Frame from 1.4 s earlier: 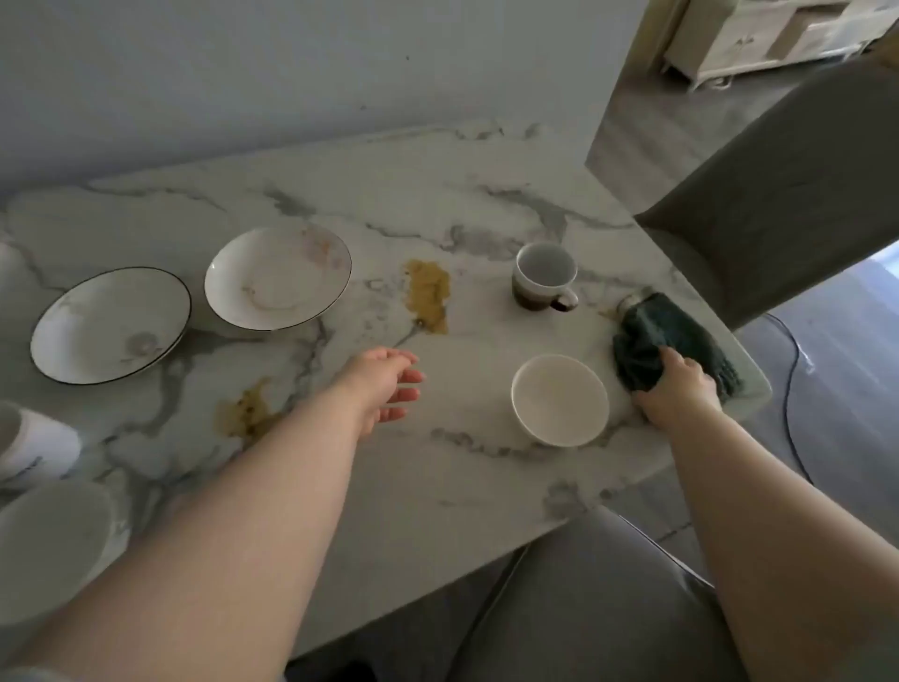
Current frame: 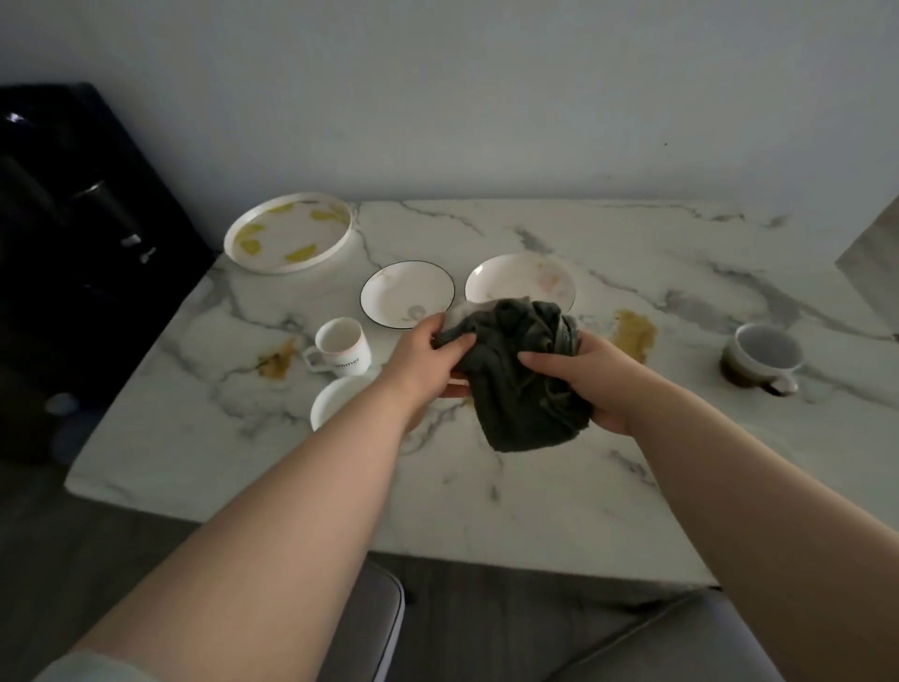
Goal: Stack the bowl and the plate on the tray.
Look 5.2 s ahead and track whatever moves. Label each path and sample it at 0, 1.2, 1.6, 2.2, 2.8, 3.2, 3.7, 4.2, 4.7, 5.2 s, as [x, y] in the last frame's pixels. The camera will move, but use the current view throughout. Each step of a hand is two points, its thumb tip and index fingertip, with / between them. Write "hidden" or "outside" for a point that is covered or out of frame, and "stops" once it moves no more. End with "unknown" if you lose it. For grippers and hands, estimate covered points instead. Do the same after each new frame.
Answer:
dark green cloth: [523, 373] [548, 345] [532, 368] [466, 408] stops
small white bowl: [337, 402] [377, 361] [397, 329] [371, 312] [468, 238] [513, 254] [518, 260] stops
small white bowl: [748, 469] [748, 469] [748, 469] [748, 469] [748, 469] [748, 469] [748, 469] [748, 469] [727, 456] [544, 265]
left hand: [473, 334]/[473, 326] [346, 383]/[358, 363] [368, 348]/[374, 333] [345, 332]/[354, 317] [391, 267]/[394, 273] [421, 263]/[425, 267] [464, 264]/[468, 269] [570, 315]/[571, 322] [592, 358]/[594, 363] [512, 251]/[518, 253]
right hand: [518, 355]/[517, 345] [545, 306]/[547, 307] [485, 364]/[499, 359] [417, 310]/[415, 314] [509, 260]/[500, 250] [551, 277]/[538, 270] [558, 258]/[568, 258] [806, 374]/[808, 381] [780, 475]/[765, 461] [584, 266]/[576, 264]

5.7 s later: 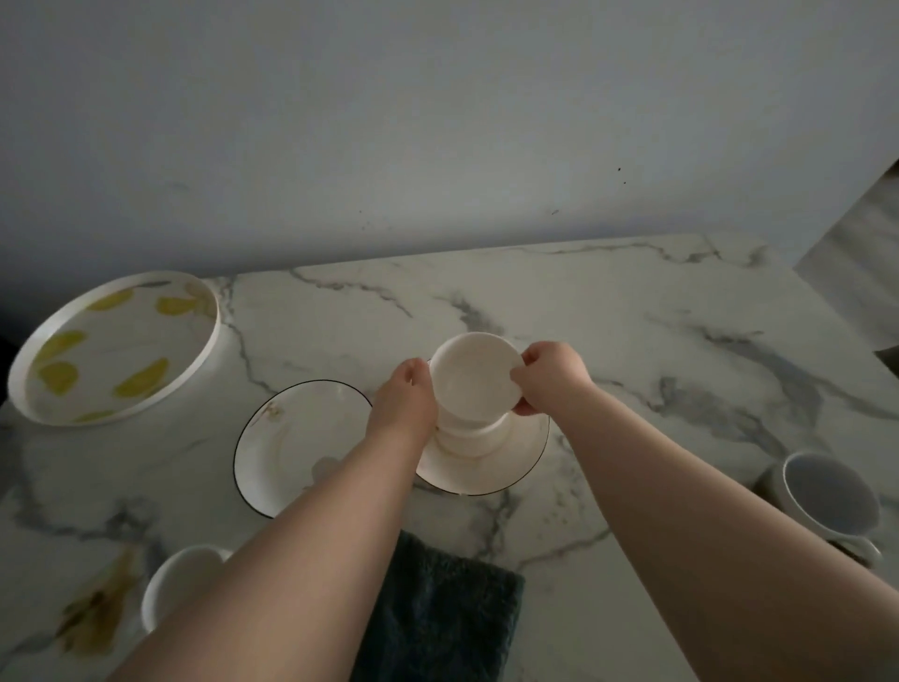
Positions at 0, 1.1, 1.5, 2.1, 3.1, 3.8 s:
small white bowl: [472, 430] [464, 407] [475, 394] [517, 331] [474, 403] [450, 411]
small white bowl: [475, 378] [471, 388] [483, 379] [530, 315] [477, 392] [449, 397]
black-rimmed white plate: [302, 444] [315, 447] [326, 442] [404, 397] [474, 422] [459, 423]
left hand: [416, 365]/[429, 378] [255, 455]/[230, 453] [248, 461]/[255, 452] [334, 392]/[344, 386] [388, 401]/[397, 395] [164, 412]/[179, 414]
right hand: [529, 376]/[515, 376] [510, 401]/[498, 400] [522, 399]/[507, 396] [563, 348]/[551, 347] [527, 397]/[516, 386] [383, 321]/[391, 310]

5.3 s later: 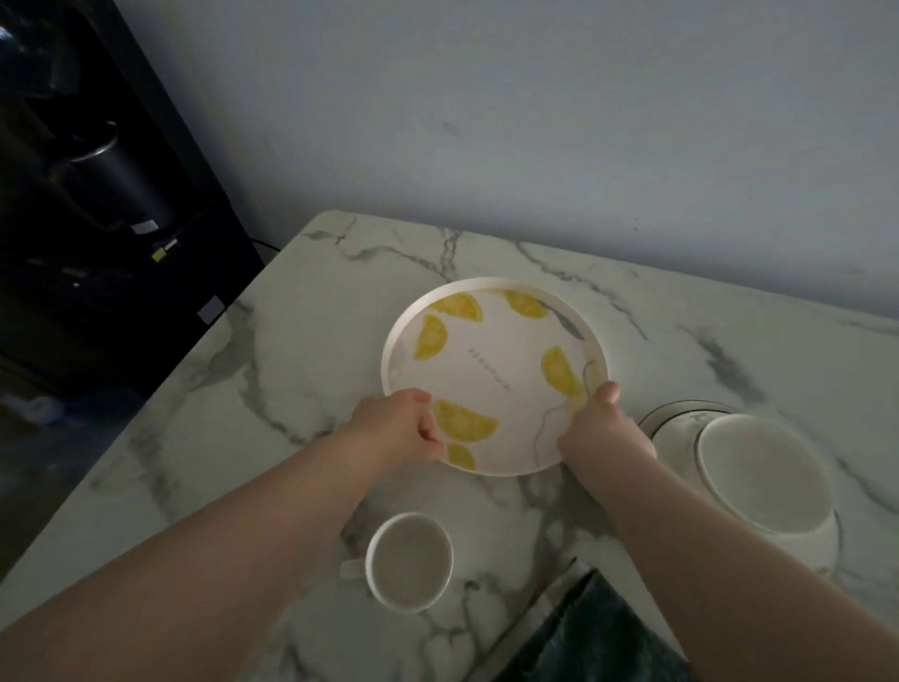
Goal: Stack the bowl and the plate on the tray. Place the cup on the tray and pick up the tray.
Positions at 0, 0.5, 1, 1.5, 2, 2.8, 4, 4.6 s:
small white bowl: [749, 485] [749, 485] [748, 489] [706, 384] [536, 343] stops
small white bowl: [763, 472] [763, 472] [757, 471] [710, 357] [537, 322] stops
black-rimmed white plate: [742, 492] [742, 492] [736, 508] [700, 407] [537, 358] [534, 355] [523, 349] [531, 347]
pink floral plate: [730, 489] [730, 489] [728, 509] [692, 410] [535, 363] [529, 361] [519, 354] [527, 351]
white mug with lettering: [407, 562] [407, 562] [407, 562] [407, 562] [407, 562] [407, 562] [401, 346] [417, 339]
left hand: [440, 450]/[435, 445] [615, 473]/[625, 499] [663, 494]/[645, 472] [604, 394]/[605, 383] [471, 358]/[471, 352] [421, 420]/[428, 427] [390, 352]/[396, 390] [403, 356]/[411, 389]
right hand: [585, 430]/[611, 395] outside [822, 548]/[808, 533] [783, 437]/[767, 422] [599, 373]/[594, 381] [500, 513]/[475, 442] [498, 406]/[491, 382] [534, 414]/[509, 391]

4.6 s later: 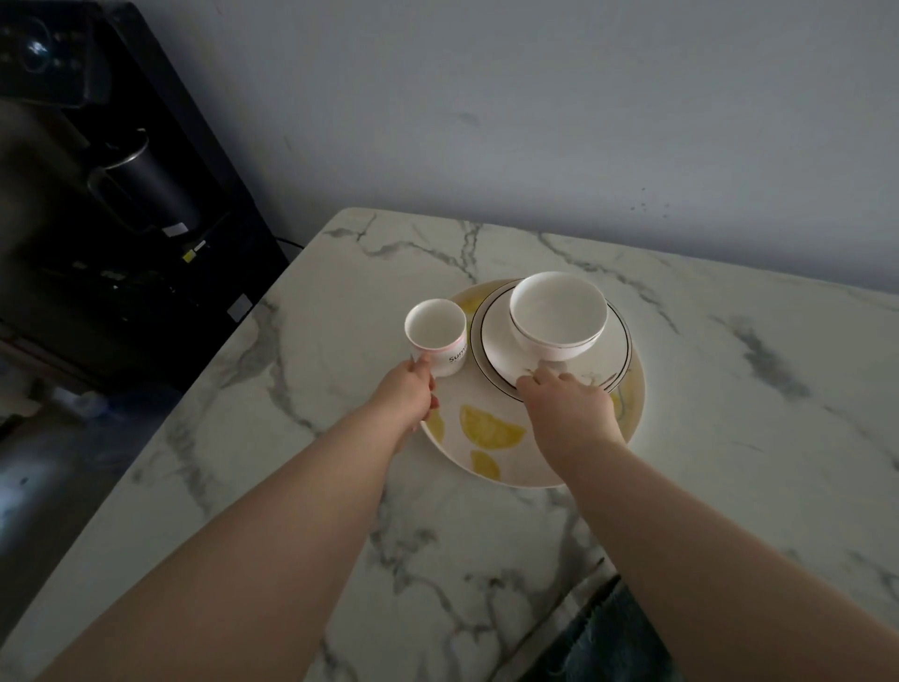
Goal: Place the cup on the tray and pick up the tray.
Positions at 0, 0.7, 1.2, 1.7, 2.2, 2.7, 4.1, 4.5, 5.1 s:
small white bowl: [556, 335] [556, 335] [556, 335] [556, 335] [556, 335] [556, 335] [556, 335] [524, 401] outside
small white bowl: [558, 309] [558, 309] [558, 309] [558, 309] [558, 309] [558, 309] [558, 309] [524, 362] outside
black-rimmed white plate: [553, 342] [556, 352] [556, 352] [556, 352] [556, 352] [556, 352] [556, 352] [523, 415] outside
pink floral plate: [549, 346] [551, 358] [551, 358] [551, 358] [551, 358] [551, 358] [551, 358] [518, 421] outside
round lemon-pattern tray: [525, 384] [525, 384] [525, 384] [525, 384] [525, 384] [525, 384] [523, 414] [487, 475] outside
white mug with lettering: [437, 336] [436, 345] [436, 345] [436, 345] [436, 345] [436, 345] [436, 345] [363, 414] outside
brown and gray cup: outside outside outside outside [548, 440] [490, 417] [481, 440] [434, 513] outside
left hand: [423, 353]/[432, 386] outside outside outside [572, 508]/[526, 415] [509, 471]/[470, 396] [416, 448]/[415, 462] [354, 529]/[356, 554] outside
right hand: [556, 411]/[530, 387] outside outside outside [526, 498]/[571, 409] [461, 459]/[507, 391] [650, 438]/[652, 448] [643, 502]/[645, 517] outside

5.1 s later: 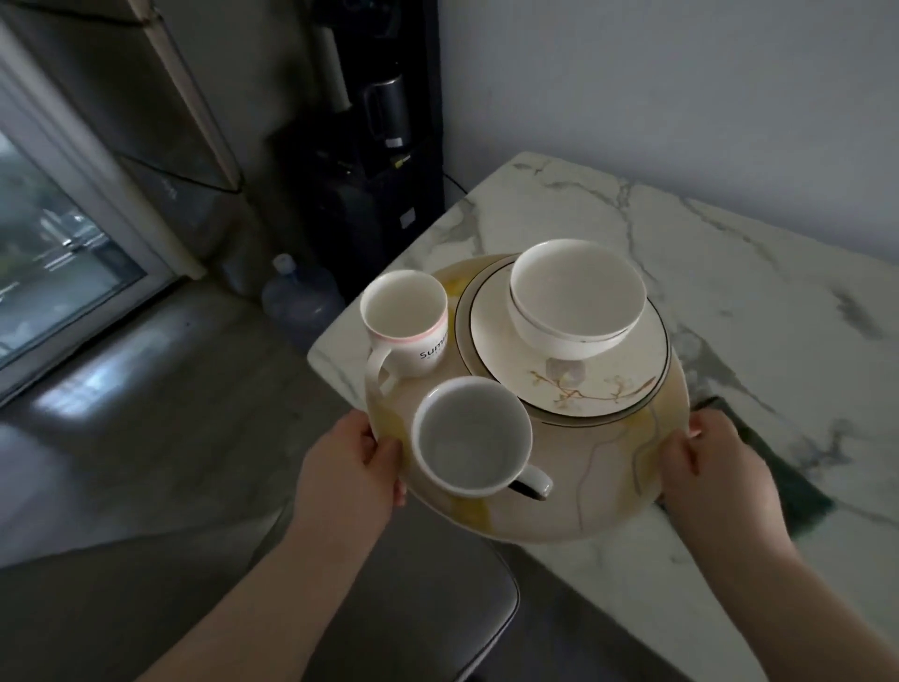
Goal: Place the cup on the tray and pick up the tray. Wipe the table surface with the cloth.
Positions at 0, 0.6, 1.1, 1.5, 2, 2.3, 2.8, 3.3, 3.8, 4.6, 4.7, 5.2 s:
small white bowl: [573, 330] outside hidden hidden hidden hidden hidden hidden hidden hidden hidden hidden
small white bowl: [577, 290] outside hidden hidden hidden hidden hidden hidden hidden hidden hidden hidden
black-rimmed white plate: [569, 345] [2, 647] hidden hidden hidden hidden hidden hidden hidden hidden hidden hidden
pink floral plate: [562, 353] [25, 648] hidden hidden hidden hidden hidden hidden hidden hidden hidden hidden
round lemon-pattern tray: [527, 401] outside hidden hidden hidden hidden hidden hidden hidden hidden hidden hidden
white mug with lettering: [406, 323] outside hidden hidden hidden hidden hidden hidden hidden hidden hidden hidden
brown and gray cup: [472, 437] outside hidden hidden hidden hidden hidden hidden hidden hidden hidden hidden
left hand: [390, 431]/[394, 454] outside unknown
right hand: [679, 433]/[676, 448] [270, 664]/[298, 671] unknown

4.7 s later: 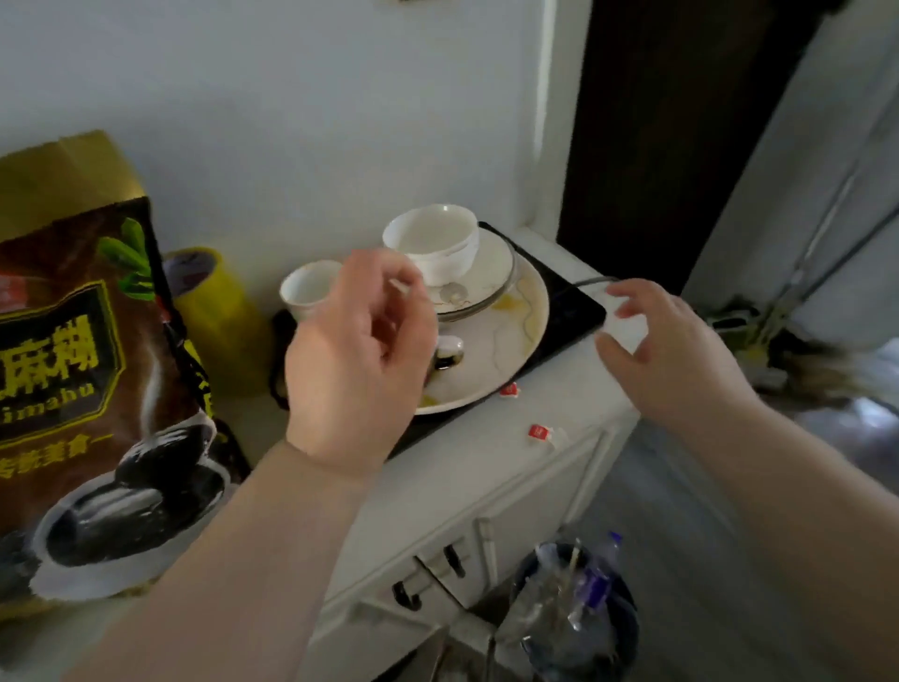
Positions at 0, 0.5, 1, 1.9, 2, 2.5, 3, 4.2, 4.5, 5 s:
left hand: [418, 282]/[419, 283] outside unknown
right hand: [596, 331]/[609, 282] outside unknown

